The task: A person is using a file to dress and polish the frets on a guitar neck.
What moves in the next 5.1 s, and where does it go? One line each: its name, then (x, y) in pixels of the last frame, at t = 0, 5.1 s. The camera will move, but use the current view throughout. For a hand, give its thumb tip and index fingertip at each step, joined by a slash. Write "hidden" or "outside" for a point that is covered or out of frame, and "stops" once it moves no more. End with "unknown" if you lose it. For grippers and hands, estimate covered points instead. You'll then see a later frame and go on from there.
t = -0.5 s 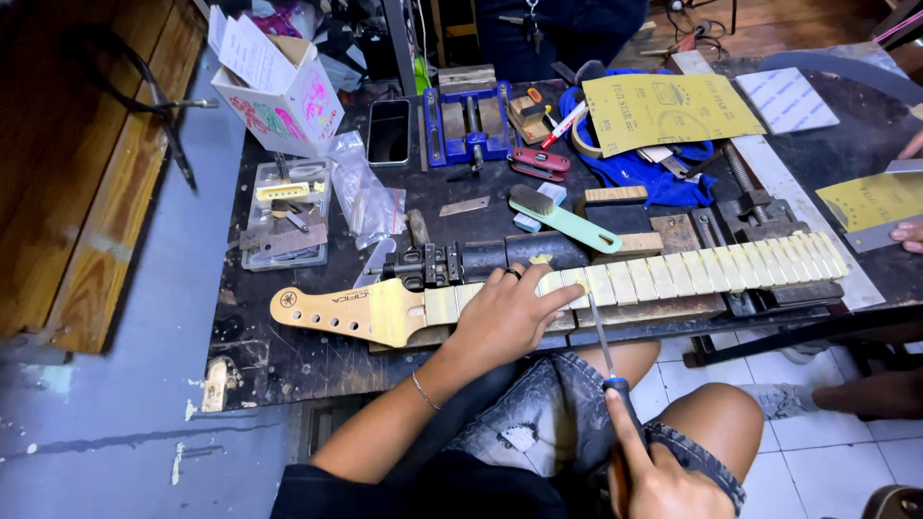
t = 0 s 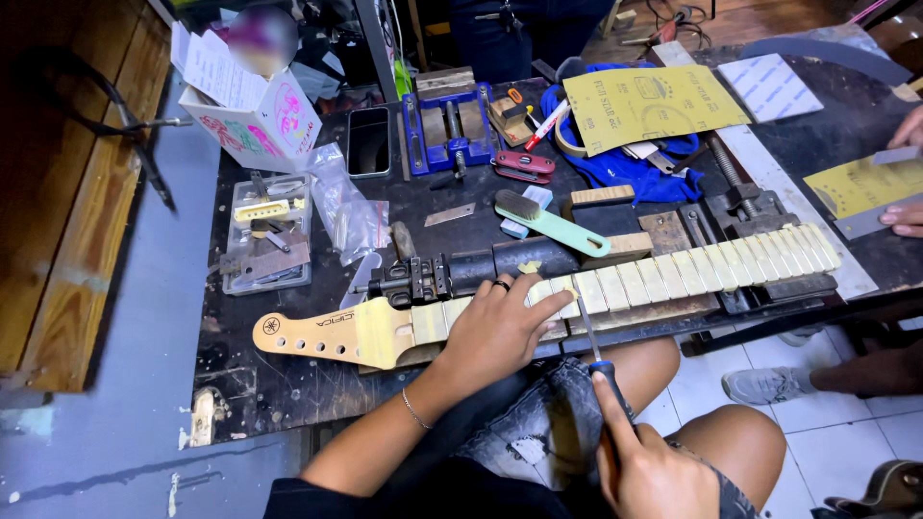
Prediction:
fret file with blue and black handle: (601, 371) (617, 425)
left hand: (544, 324)/(567, 297) (575, 319)/(574, 278)
right hand: (611, 438)/(605, 378) (624, 475)/(632, 427)

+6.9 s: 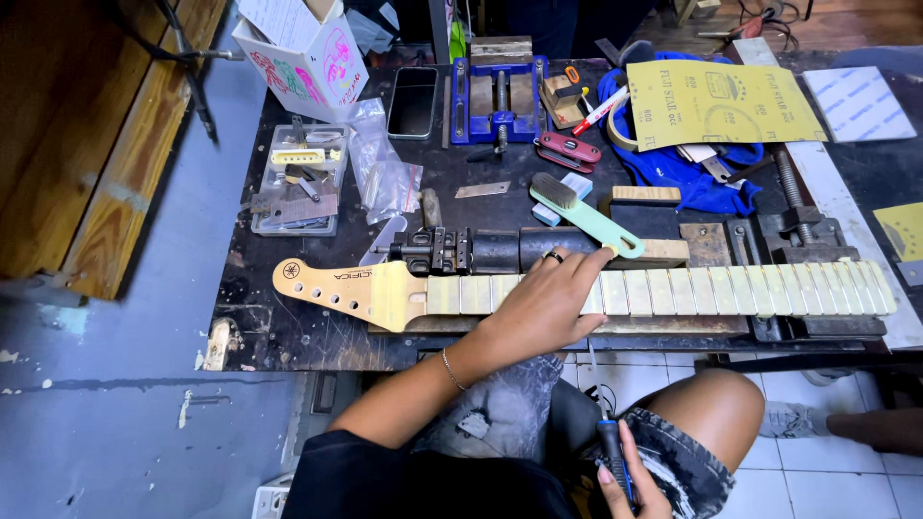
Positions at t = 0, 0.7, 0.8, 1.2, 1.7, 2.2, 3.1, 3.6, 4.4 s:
fret file with blue and black handle: (606, 424) (607, 427) (620, 429) (684, 435) (623, 406) (661, 397) (645, 406) (637, 363) hidden
left hand: (600, 322)/(610, 251) (606, 320)/(611, 255) (608, 321)/(613, 255) (603, 329)/(607, 253) (574, 312)/(588, 297) (575, 317)/(608, 294) (552, 304)/(617, 292) stops

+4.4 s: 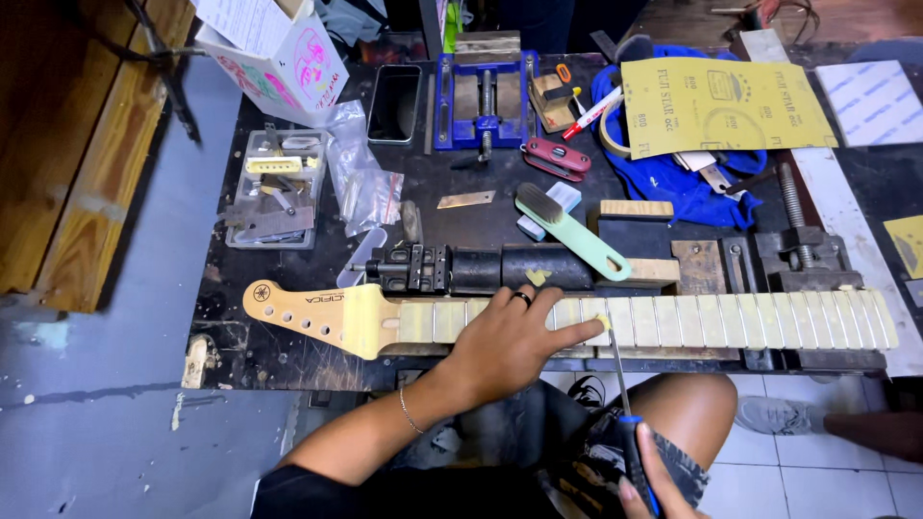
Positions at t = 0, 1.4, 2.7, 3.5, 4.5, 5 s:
fret file with blue and black handle: hidden (585, 443) (561, 444) hidden (561, 456) (669, 481)
left hand: (535, 332)/(599, 320) (555, 348)/(576, 286) (542, 354)/(544, 290) stops

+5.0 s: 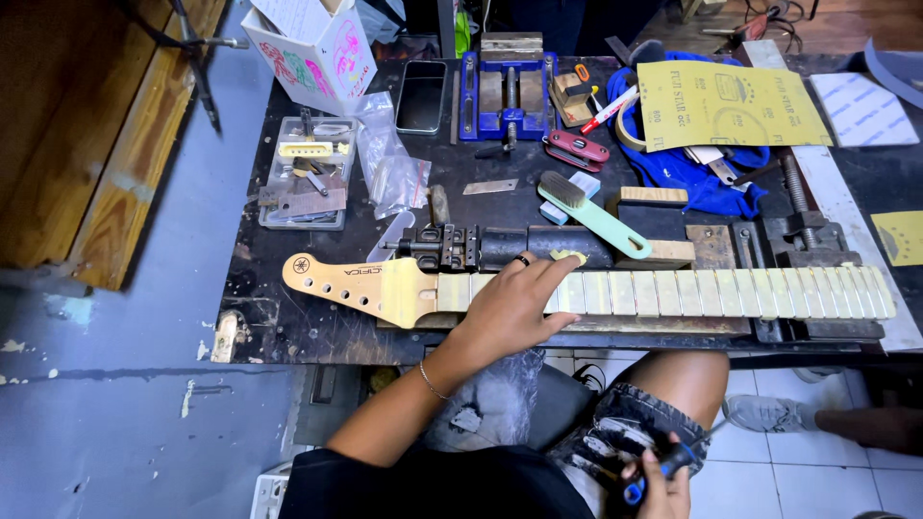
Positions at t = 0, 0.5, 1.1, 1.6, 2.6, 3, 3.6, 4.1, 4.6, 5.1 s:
fret file with blue and black handle: (684, 453) (712, 442) (639, 394) (638, 387) (622, 455) (633, 433) (672, 427) (627, 397) (626, 388) (624, 353)
left hand: (573, 322)/(576, 262) (576, 321)/(577, 261) (588, 312)/(596, 289) (595, 312)/(613, 288) (606, 323)/(603, 257) (610, 320)/(605, 252) (573, 312)/(582, 263) (562, 297)/(604, 292) (545, 300)/(604, 288) (549, 300)/(603, 285)
right hand: (642, 453)/(666, 432) (667, 441)/(705, 424) (640, 441)/(654, 401) (631, 448)/(653, 396) (637, 511)/(635, 474) (644, 470)/(646, 447) (684, 499)/(689, 438) (634, 462)/(645, 413) (628, 448)/(642, 400) (635, 417)/(644, 370)

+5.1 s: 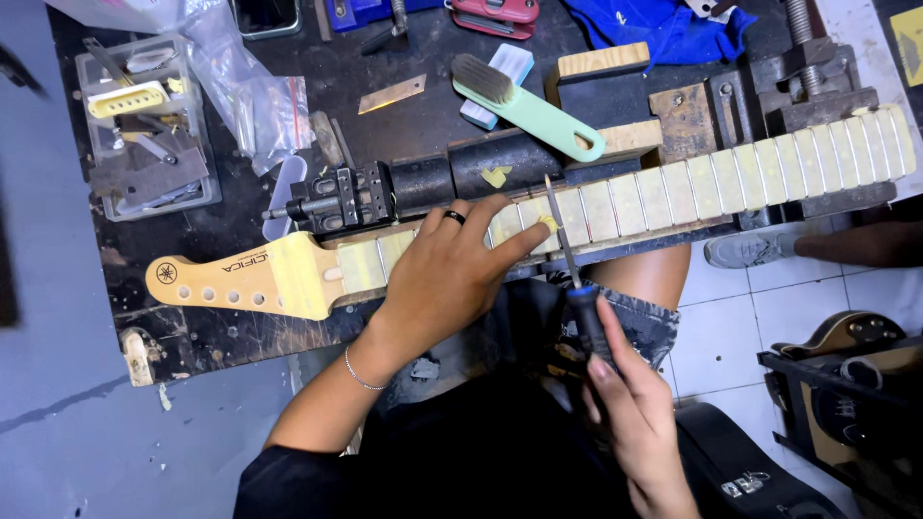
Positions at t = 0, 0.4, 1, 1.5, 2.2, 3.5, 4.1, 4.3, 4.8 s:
fret file with blue and black handle: (580, 291) (594, 326) (575, 300) (565, 290) (565, 286) (567, 289) (576, 320) (573, 318) (571, 307)
left hand: (479, 252)/(539, 225) (509, 249)/(538, 227) (506, 254)/(525, 216) (501, 256)/(536, 233) (493, 252)/(534, 229) (493, 254)/(534, 231) (489, 257)/(533, 233) (487, 258)/(533, 232) (473, 259)/(534, 239)
right hand: (597, 368)/(605, 305) (620, 383)/(612, 322) (580, 366)/(594, 309) (566, 365)/(579, 314) (569, 358)/(581, 304) (570, 368)/(585, 314) (576, 387)/(592, 334) (574, 382)/(591, 329) (574, 376)/(579, 328)

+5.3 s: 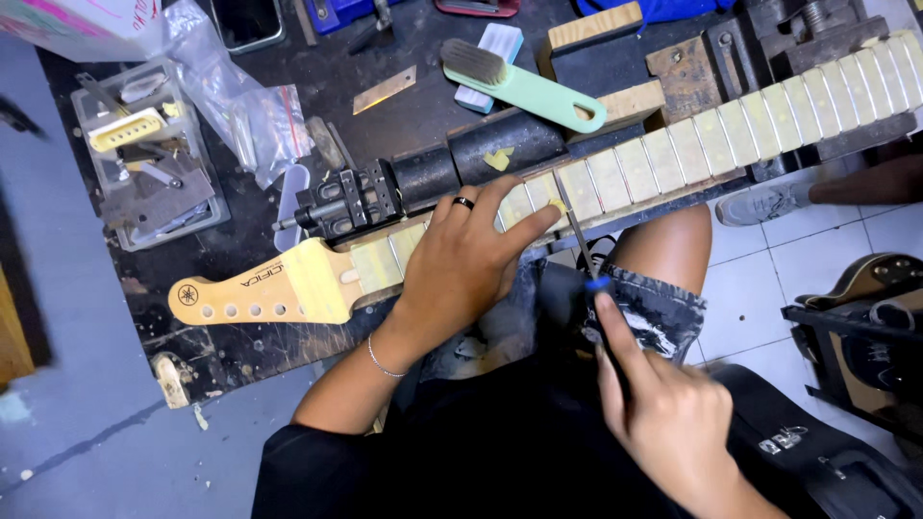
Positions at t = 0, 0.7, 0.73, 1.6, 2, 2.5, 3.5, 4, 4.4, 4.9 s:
fret file with blue and black handle: (597, 284) (592, 260) (600, 276) (623, 287) (612, 302) (594, 251) (603, 254) (612, 271) (607, 272) (619, 293)
left hand: (503, 239)/(548, 212) (512, 240)/(550, 205) (511, 243)/(551, 205) (522, 234)/(550, 204) (503, 233)/(553, 206) (497, 239)/(554, 205) stops
right hand: (604, 347)/(603, 296) (600, 328)/(599, 274) (610, 343)/(608, 288) (645, 355)/(646, 288) (631, 369)/(630, 306) (618, 333)/(618, 268) (638, 323)/(629, 262) (645, 337)/(634, 279) (638, 340)/(630, 281) (649, 359)/(639, 302)

